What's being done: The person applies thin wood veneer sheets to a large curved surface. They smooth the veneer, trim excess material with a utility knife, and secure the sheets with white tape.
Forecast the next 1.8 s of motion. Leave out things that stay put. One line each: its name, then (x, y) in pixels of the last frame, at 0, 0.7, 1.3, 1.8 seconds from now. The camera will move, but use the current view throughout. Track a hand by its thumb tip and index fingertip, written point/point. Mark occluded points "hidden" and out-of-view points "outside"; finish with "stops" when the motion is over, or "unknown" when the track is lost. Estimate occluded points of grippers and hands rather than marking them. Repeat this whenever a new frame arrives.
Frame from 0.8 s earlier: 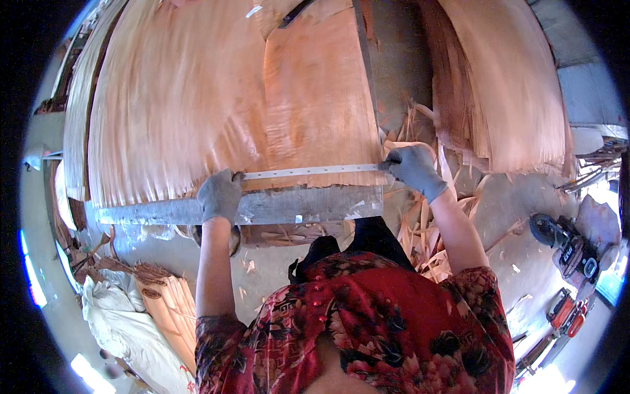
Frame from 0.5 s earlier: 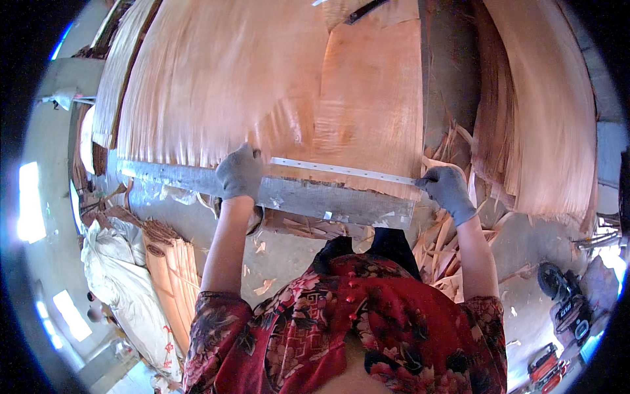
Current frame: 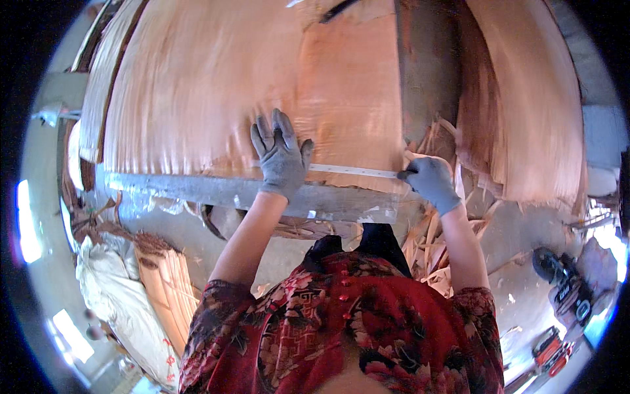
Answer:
small utility knife: hidden (402, 165) (461, 211) (452, 134)
left hand: (319, 145)/(290, 110) (404, 156)/(399, 121) (412, 151)/(400, 116) (393, 163)/(379, 130)
right hand: (402, 175)/(412, 175) (400, 185)/(406, 180) (459, 196)/(454, 199) (460, 135)/(459, 141)

